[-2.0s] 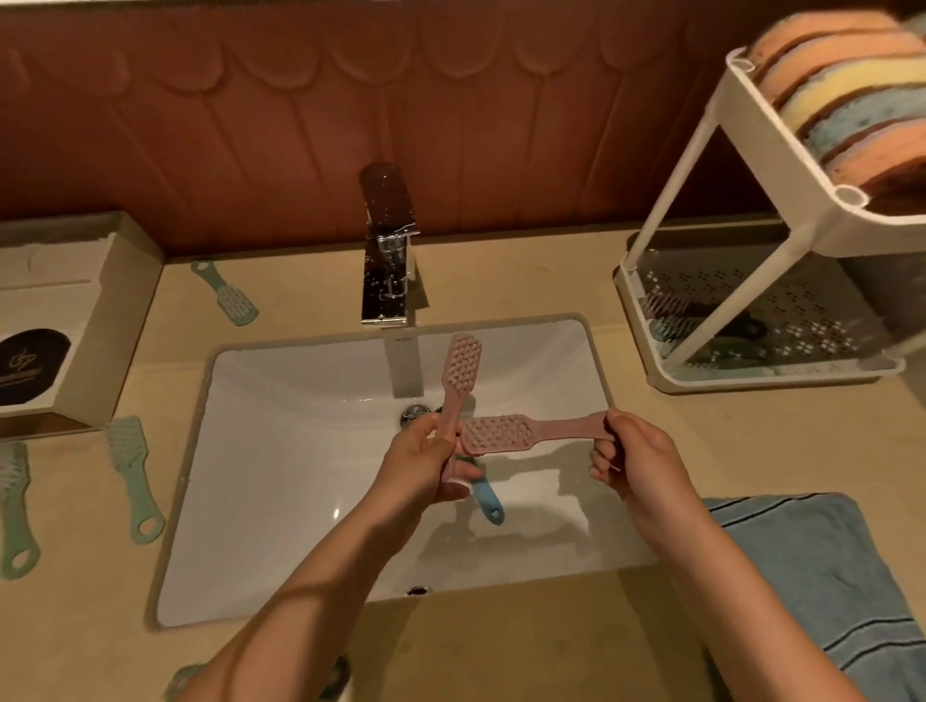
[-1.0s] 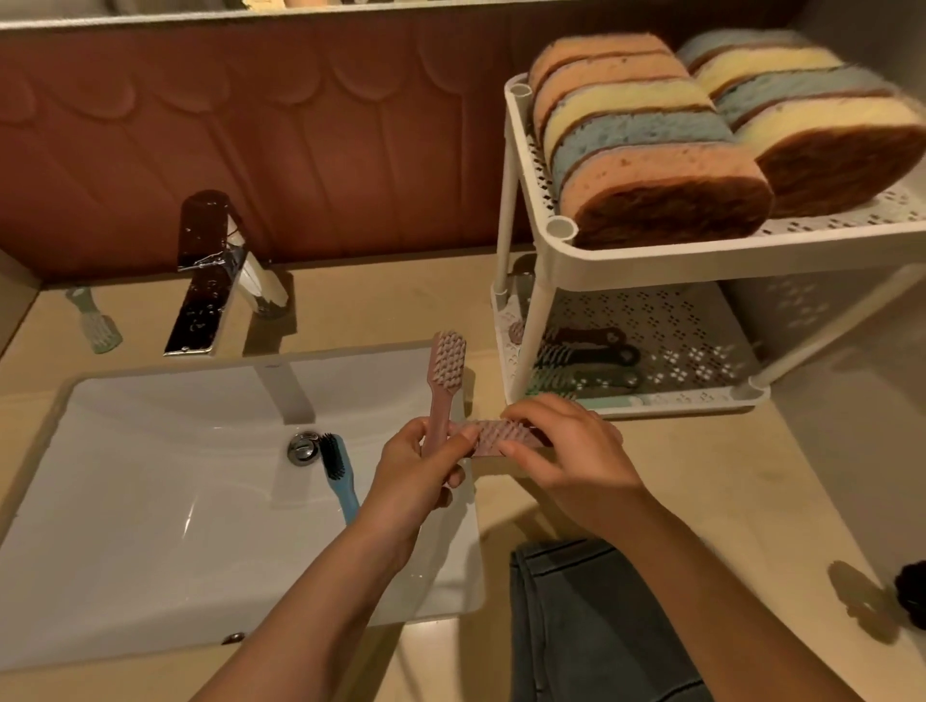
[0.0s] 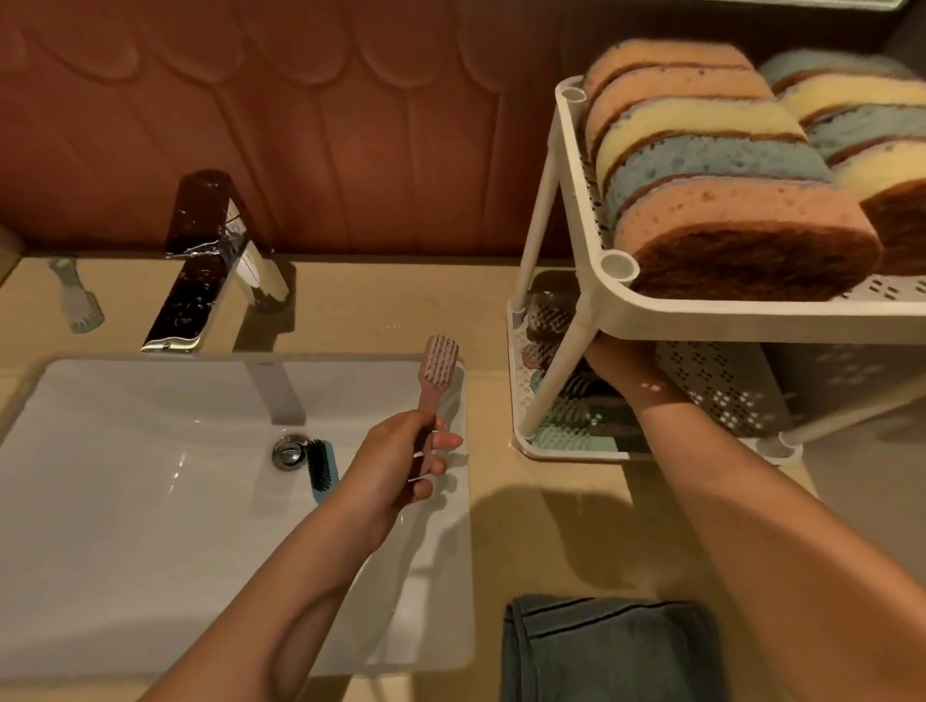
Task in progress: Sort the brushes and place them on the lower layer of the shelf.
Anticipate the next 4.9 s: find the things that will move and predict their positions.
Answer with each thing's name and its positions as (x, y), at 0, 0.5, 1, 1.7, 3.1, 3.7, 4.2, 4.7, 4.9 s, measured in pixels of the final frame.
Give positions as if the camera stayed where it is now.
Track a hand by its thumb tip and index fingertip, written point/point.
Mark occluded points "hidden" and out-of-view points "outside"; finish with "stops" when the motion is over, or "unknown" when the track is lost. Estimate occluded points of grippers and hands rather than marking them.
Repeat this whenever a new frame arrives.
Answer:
pink brush: (550, 366) (559, 328) (559, 329) (605, 347) stops
pink brush: (430, 397) (413, 391) (423, 416) (535, 548) (669, 450) (674, 486) stops
left hand: (433, 424)/(449, 425) (424, 423)/(442, 424) (429, 438)/(443, 440) (481, 496)/(492, 543) (565, 377)/(547, 370) (414, 458)/(426, 464) (104, 595)/(128, 561) outside outside

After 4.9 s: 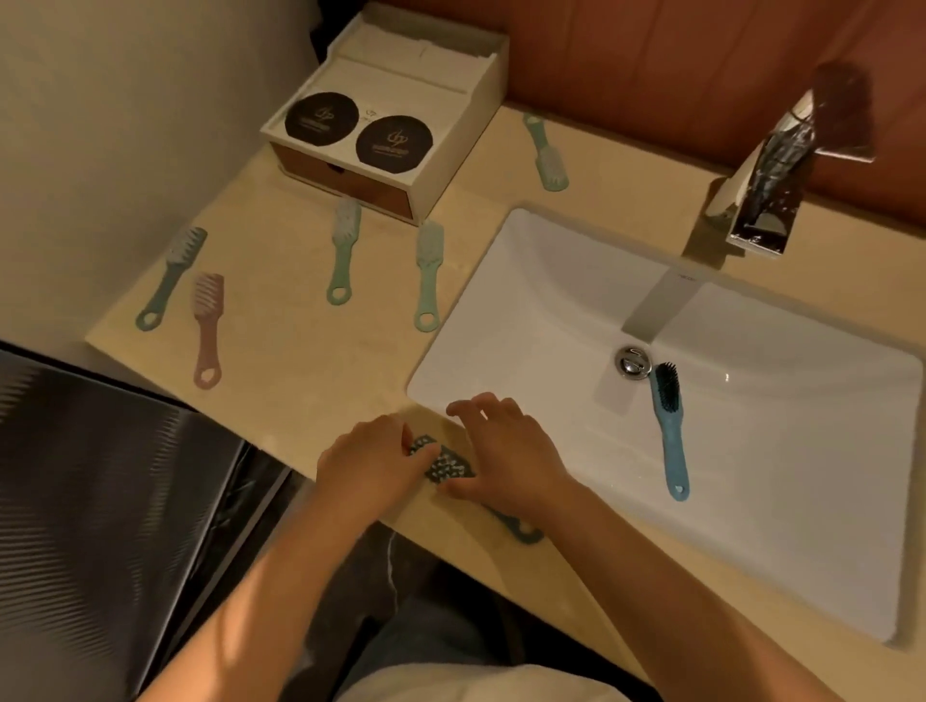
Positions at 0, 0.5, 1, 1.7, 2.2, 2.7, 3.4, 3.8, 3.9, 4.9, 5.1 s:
gray-blue brush: (472, 483) (506, 418) (547, 347) (584, 348) (736, 433) outside outside outside outside outside outside
light green brush: (428, 275) (428, 275) (430, 271) (483, 304) (613, 344) (913, 431) outside outside outside outside outside
left hand: (438, 436)/(414, 439) (408, 329)/(412, 336) (436, 270)/(408, 269) (481, 303)/(475, 319) (573, 343)/(602, 336) (842, 405)/(870, 427) outside outside outside outside outside
right hand: (433, 479)/(443, 400) (471, 391)/(475, 382) (519, 320)/(518, 307) (583, 314)/(579, 304) (725, 384)/(715, 366) outside outside outside outside outside outside

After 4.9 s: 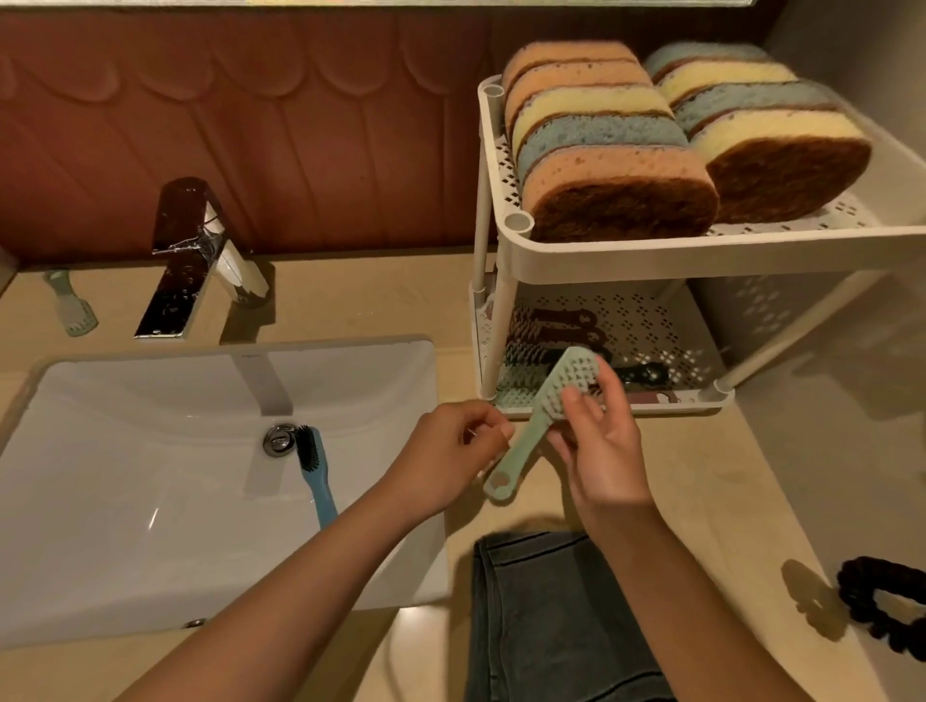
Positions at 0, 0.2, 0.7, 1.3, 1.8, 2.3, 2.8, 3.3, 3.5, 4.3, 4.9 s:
light green brush: (543, 418) (600, 398) (621, 319) (590, 344) (580, 345) stops
light green brush: (69, 302) (69, 302) (69, 302) (69, 302) (69, 302) (69, 302) (69, 302) (69, 302) (69, 302) (59, 301) outside
left hand: (512, 424)/(516, 437) (510, 380)/(486, 336) (502, 356)/(490, 350) (504, 354)/(497, 342) (505, 355)/(492, 337) (385, 460)/(384, 448) (91, 494)/(115, 470) outside outside outside outside
right hand: (562, 391)/(577, 350) (605, 367)/(614, 333) (610, 324)/(606, 308) (585, 346)/(575, 337) (582, 361)/(569, 346) (426, 439)/(413, 434) (130, 461)/(133, 455) outside/(4, 416) outside/(21, 348) (61, 330)/(102, 302) outside

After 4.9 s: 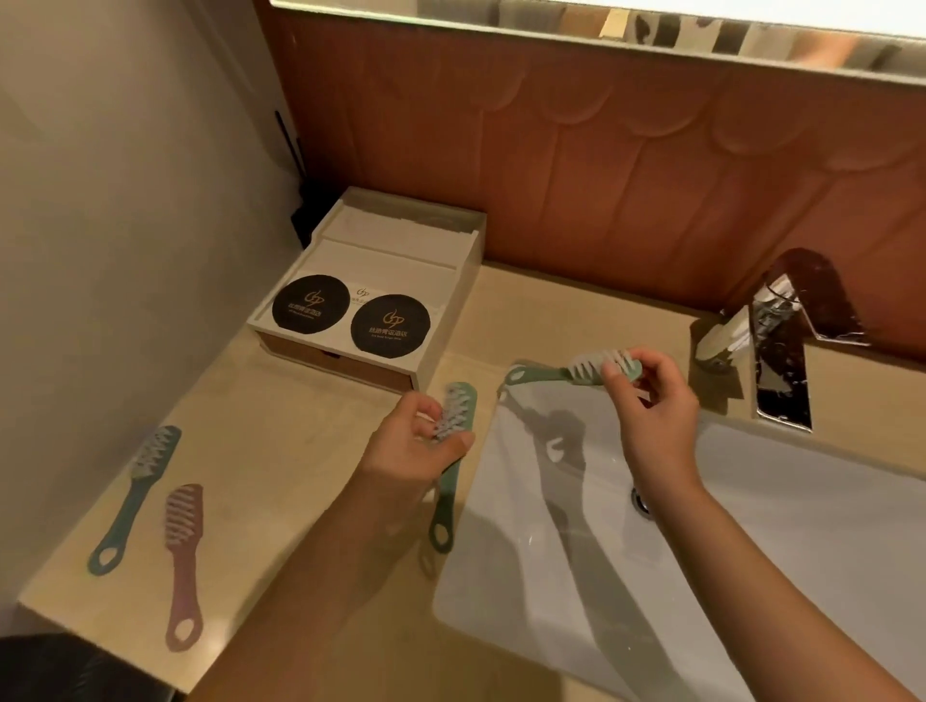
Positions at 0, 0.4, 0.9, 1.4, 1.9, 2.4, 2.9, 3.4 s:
light green brush: (450, 463) (577, 529) (841, 618) outside outside outside outside outside
light green brush: (573, 372) (739, 513) outside outside outside outside outside outside
left hand: (471, 430)/(448, 420) (599, 493)/(599, 490) (852, 567)/(860, 568) outside outside outside outside outside
right hand: (605, 362)/(615, 353) (806, 501)/(811, 461) outside outside outside outside outside outside

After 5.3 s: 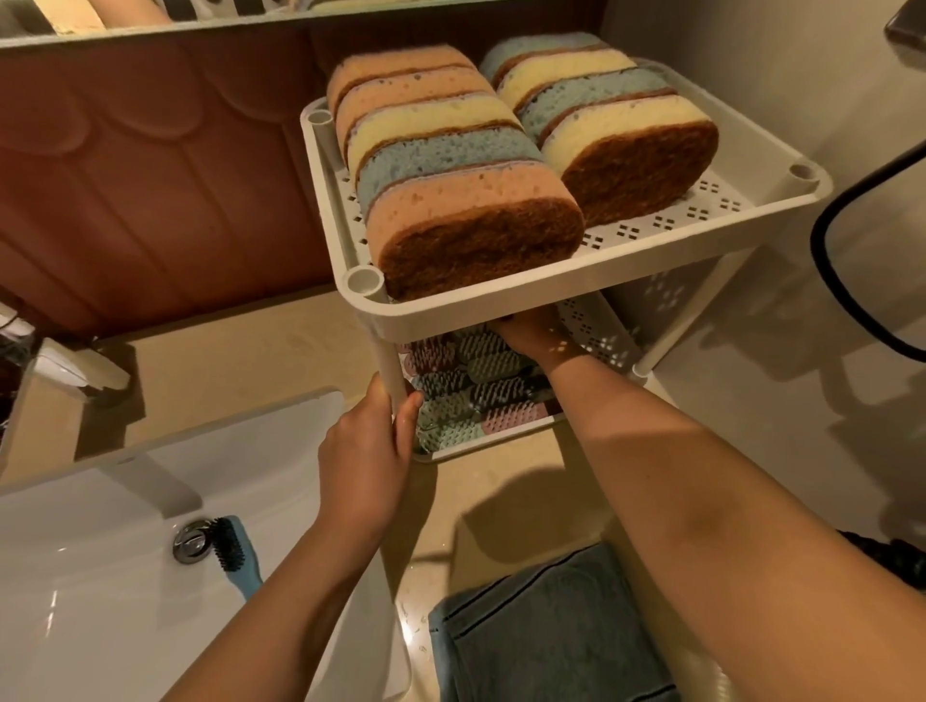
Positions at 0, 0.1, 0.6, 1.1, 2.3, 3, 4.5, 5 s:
light green brush: (489, 331) (488, 330) (470, 349) (442, 379) hidden hidden hidden hidden
left hand: (417, 391)/(405, 390) (418, 392)/(403, 389) (415, 386)/(404, 368) (259, 617)/(271, 598) outside outside outside outside
right hand: (481, 312)/(489, 294) (485, 313)/(491, 294) (476, 375)/(465, 366) (314, 579)/(299, 578) outside outside outside outside

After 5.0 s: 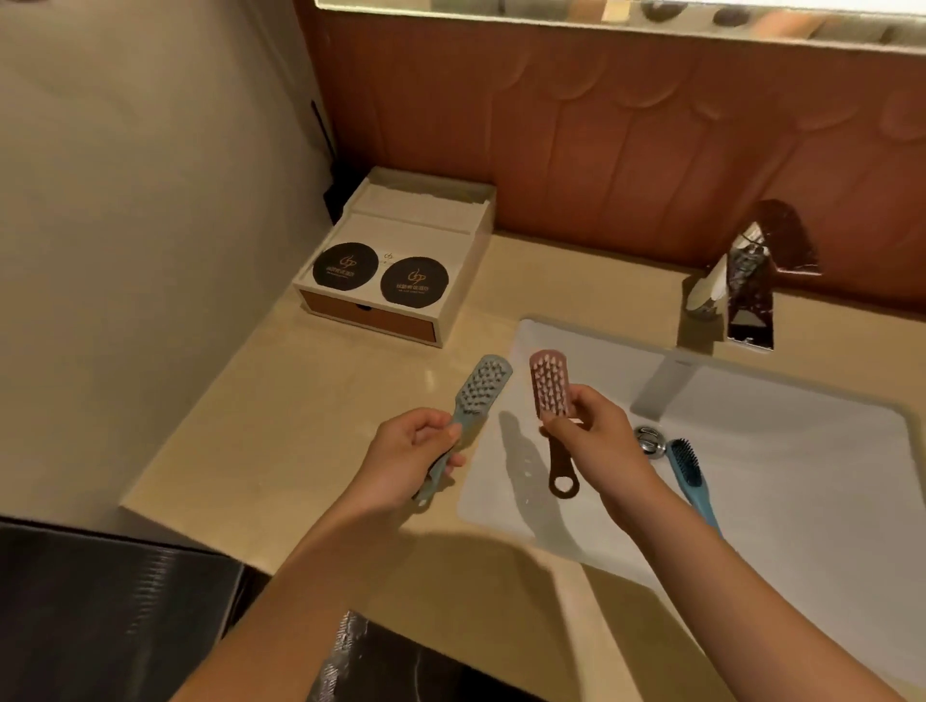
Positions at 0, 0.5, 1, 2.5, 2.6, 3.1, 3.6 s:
pink brush: (556, 421) (820, 494) outside outside outside outside outside
gray-blue brush: (462, 424) (750, 453) outside outside outside outside outside
left hand: (454, 427)/(459, 436) (720, 447)/(732, 458) outside outside outside outside outside
right hand: (548, 411)/(539, 392) (814, 457)/(788, 430) outside outside outside outside outside

